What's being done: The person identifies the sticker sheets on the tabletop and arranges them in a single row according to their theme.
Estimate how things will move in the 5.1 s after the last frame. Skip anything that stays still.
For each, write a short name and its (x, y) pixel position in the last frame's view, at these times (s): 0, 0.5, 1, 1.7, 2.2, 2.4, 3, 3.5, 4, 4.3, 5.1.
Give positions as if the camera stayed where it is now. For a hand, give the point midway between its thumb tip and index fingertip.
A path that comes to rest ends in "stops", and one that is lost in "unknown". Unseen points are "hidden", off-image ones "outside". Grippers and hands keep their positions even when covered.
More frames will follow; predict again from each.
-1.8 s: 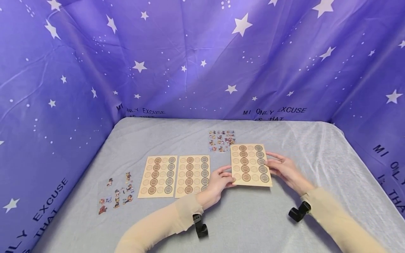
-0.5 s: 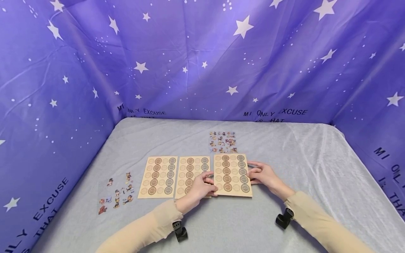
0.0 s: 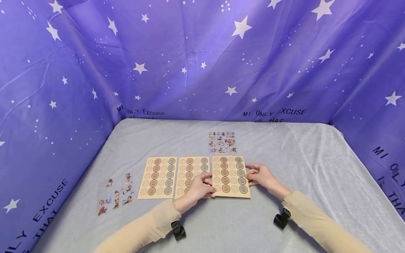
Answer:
left hand: (217, 183) (217, 184) (213, 178) (211, 158) (211, 149) (212, 145) (211, 142) (210, 142) (210, 143) (211, 141) (214, 141)
right hand: (249, 171) (248, 171) (251, 171) (247, 158) (244, 149) (243, 148) (243, 143) stops

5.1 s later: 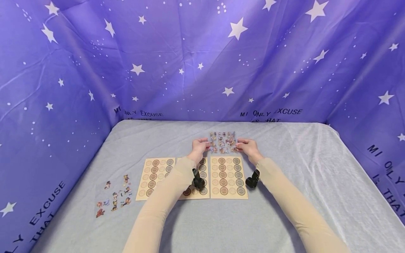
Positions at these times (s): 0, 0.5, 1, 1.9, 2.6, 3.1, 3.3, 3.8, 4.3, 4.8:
clear sheet full of cartoon stickers: (223, 143) (226, 143) (231, 145) (243, 153) (253, 159) (259, 164) (261, 166) (265, 171) (267, 174) (267, 177)
left hand: (212, 142) (215, 143) (220, 145) (231, 154) (241, 160) (247, 165) (249, 167) (253, 172) (255, 174) (254, 175)
right hand: (241, 143) (244, 144) (251, 148) (263, 156) (276, 164) (283, 168) (286, 171) (290, 175) (292, 177) (288, 179)

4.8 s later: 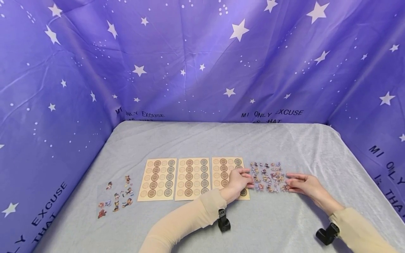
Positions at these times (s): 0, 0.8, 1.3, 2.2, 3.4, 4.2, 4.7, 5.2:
left hand: (256, 176) (251, 180) (237, 179) (203, 177) (158, 177) (129, 182) (113, 188) (104, 193)
right hand: (290, 180) (290, 179) (276, 177) (247, 175) (204, 175) (180, 179) (161, 185) (146, 188)

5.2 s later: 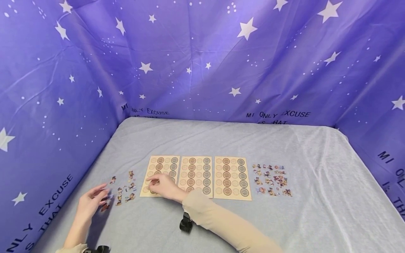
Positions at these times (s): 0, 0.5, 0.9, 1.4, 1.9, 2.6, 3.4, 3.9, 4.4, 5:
clear sheet with a few cartoon stickers: (119, 190) (119, 190) (119, 190) (119, 190) (119, 192) (124, 190) (139, 181) (152, 175) (167, 170) (190, 167)
left hand: (108, 187) (102, 191) (98, 192) (97, 196) (97, 198) (106, 194) (122, 183) (136, 176) (152, 171) (174, 167)
right hand: (149, 185) (141, 186) (135, 186) (132, 188) (136, 187) (142, 186) (159, 178) (172, 172) (187, 169) (209, 168)

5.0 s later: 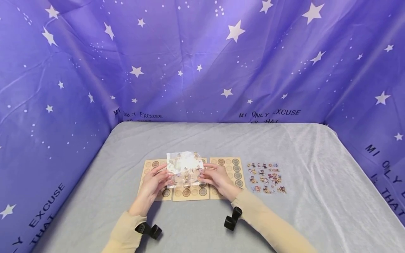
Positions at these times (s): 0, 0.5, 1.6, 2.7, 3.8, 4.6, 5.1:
clear sheet with a few cartoon stickers: (185, 169) (201, 168) (235, 166) (267, 168) (299, 174) (304, 178) hidden
left hand: (169, 171) (186, 169) (221, 165) (251, 167) (284, 172) (290, 175) unknown
right hand: (205, 169) (221, 168) (257, 168) (290, 172) (325, 179) (331, 181) unknown

